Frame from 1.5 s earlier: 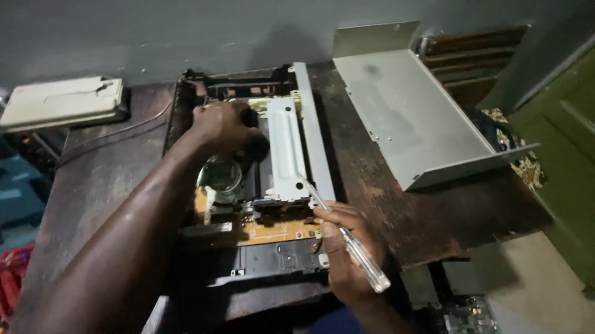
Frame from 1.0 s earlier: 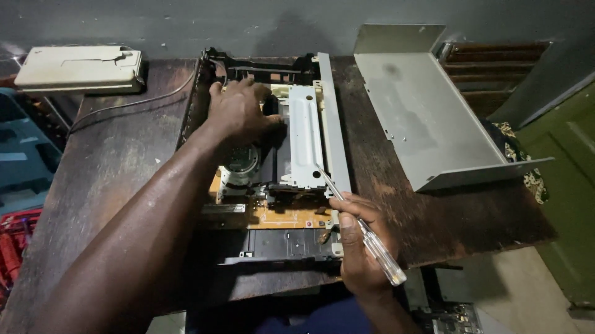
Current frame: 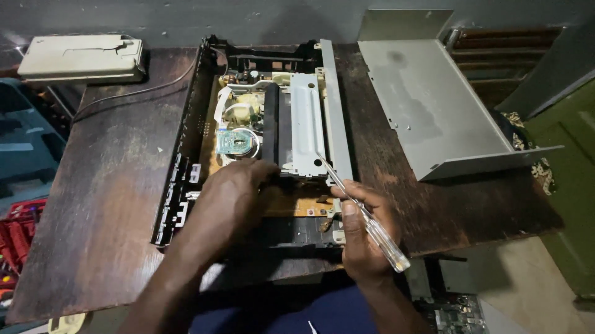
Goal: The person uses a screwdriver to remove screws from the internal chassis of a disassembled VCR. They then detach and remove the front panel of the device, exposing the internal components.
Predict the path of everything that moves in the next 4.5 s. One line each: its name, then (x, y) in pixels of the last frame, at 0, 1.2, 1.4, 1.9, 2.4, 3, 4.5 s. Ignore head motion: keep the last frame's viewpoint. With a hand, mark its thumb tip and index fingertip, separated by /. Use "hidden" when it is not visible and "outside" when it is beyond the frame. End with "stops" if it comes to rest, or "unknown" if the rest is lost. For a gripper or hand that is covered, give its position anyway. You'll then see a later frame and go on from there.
clear-handled screwdriver: (366, 217) (368, 217) (369, 214) (396, 215) (380, 220) (372, 228) (369, 229)
left hand: (275, 193)/(280, 177) (271, 185)/(274, 171) (270, 191)/(274, 174) (244, 178)/(244, 148) (210, 172)/(188, 136) (238, 177)/(252, 173) (307, 267)/(275, 247)
right hand: (349, 207)/(349, 189) (358, 207)/(353, 196) (356, 207)/(352, 196) (416, 212)/(384, 192) (379, 214)/(369, 200) (361, 222)/(371, 216) (358, 226)/(364, 215)

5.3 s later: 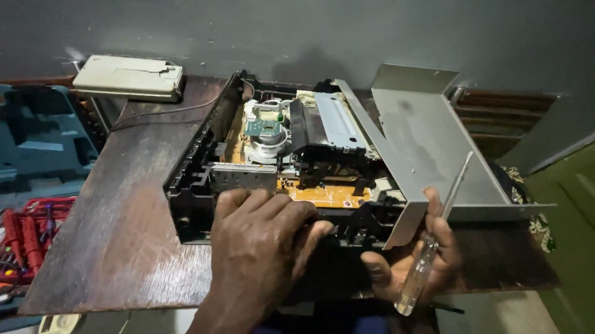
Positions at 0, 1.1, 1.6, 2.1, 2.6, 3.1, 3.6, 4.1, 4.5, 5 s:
clear-handled screwdriver: (435, 234) (478, 197) (464, 207) (454, 218) (456, 214) (444, 230) (441, 231) (445, 224) (448, 222) (443, 223)
open VCR chassis: (290, 158) (313, 164) (311, 168) (309, 162) (305, 163) (307, 165) (306, 166) (306, 164) (302, 163) (298, 163)
left hand: (332, 220)/(311, 219) (329, 237)/(313, 233) (333, 244)/(314, 238) (332, 236)/(310, 241) (334, 236)/(310, 234) (335, 238)/(313, 235) (335, 237)/(311, 232) (333, 237)/(311, 234) (335, 241)/(311, 241) (333, 242)/(310, 231)
right hand: (365, 257)/(437, 223) (452, 240)/(449, 190) (419, 249)/(457, 227) (418, 212)/(395, 264) (409, 241)/(452, 217) (404, 251)/(442, 224) (404, 253)/(438, 223) (407, 250)/(443, 223) (413, 243)/(448, 216) (418, 245)/(440, 211)

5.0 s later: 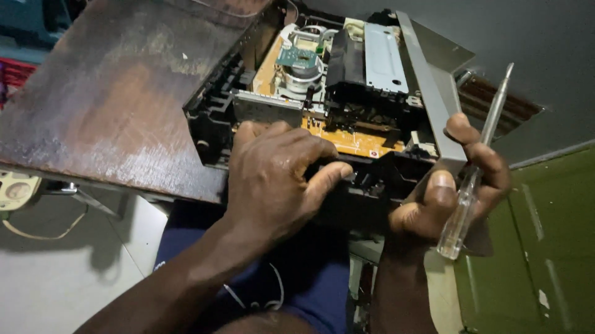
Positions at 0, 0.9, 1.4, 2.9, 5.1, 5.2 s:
clear-handled screwdriver: (477, 162) (479, 166) (464, 180) (358, 168) (335, 162) (335, 162)
left hand: (353, 169)/(331, 155) (351, 169)/(331, 157) (357, 177)/(334, 166) (337, 183)/(331, 181) (301, 92)/(276, 110) (291, 86)/(273, 106)
right hand: (445, 179)/(477, 152) (445, 180)/(474, 151) (435, 191)/(462, 162) (350, 166)/(343, 146) (326, 159)/(320, 144) (326, 161)/(319, 143)

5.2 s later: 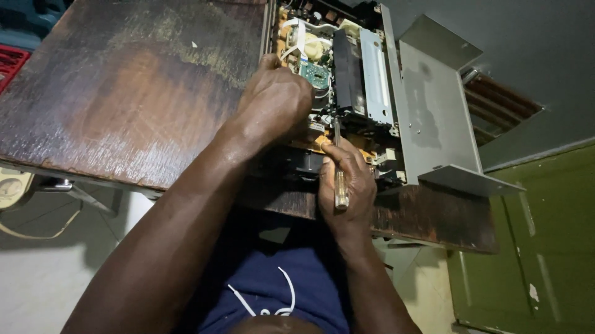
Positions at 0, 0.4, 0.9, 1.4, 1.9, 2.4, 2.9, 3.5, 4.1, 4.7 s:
clear-handled screwdriver: (338, 164) (340, 167) (341, 168) (340, 169) (345, 170) (343, 169) (345, 169) (343, 172) (346, 169) (349, 171)
left hand: (293, 83)/(274, 103) (330, 9)/(342, 12) (328, 26)/(323, 21) (332, 29)/(328, 39) (335, 23)/(321, 26) (330, 25)/(328, 35) (331, 23)/(332, 31) (318, 35)/(314, 33) (333, 24)/(329, 33) (326, 26)/(326, 35)
right hand: (329, 162)/(323, 145) (332, 163)/(326, 145) (332, 165)/(325, 147) (331, 168)/(326, 149) (332, 171)/(328, 149) (332, 172)/(328, 151) (333, 170)/(327, 152) (332, 176)/(325, 155) (334, 172)/(328, 155) (335, 174)/(334, 152)

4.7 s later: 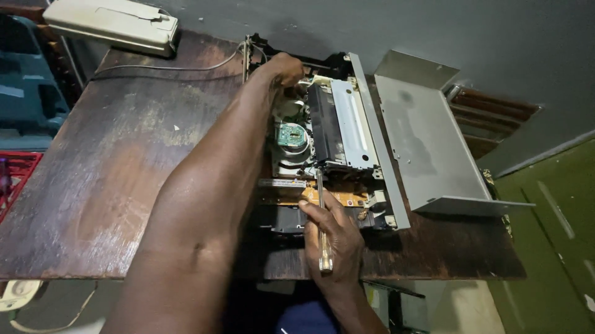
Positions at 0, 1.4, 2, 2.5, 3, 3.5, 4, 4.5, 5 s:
left hand: (294, 78)/(296, 85) (305, 87)/(313, 69) (305, 88)/(312, 80) (302, 83)/(309, 89) (302, 84)/(308, 87) (309, 79)/(312, 87) (311, 71)/(310, 84) (308, 77)/(310, 88) (306, 77)/(308, 86)

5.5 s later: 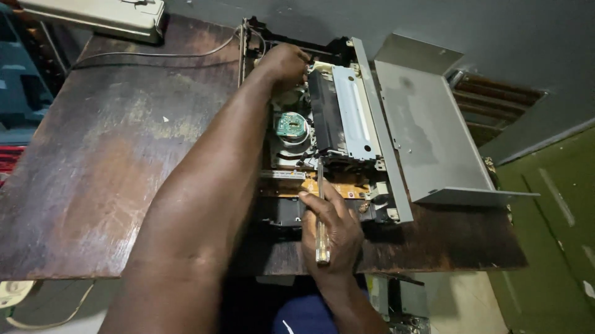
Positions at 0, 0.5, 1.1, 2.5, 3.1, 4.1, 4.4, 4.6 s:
left hand: (298, 68)/(310, 66) (303, 83)/(312, 73) (293, 88)/(311, 77) (299, 81)/(308, 74) (293, 77)/(307, 70) (300, 64)/(306, 72) (305, 61)/(306, 75) (310, 60)/(308, 78)

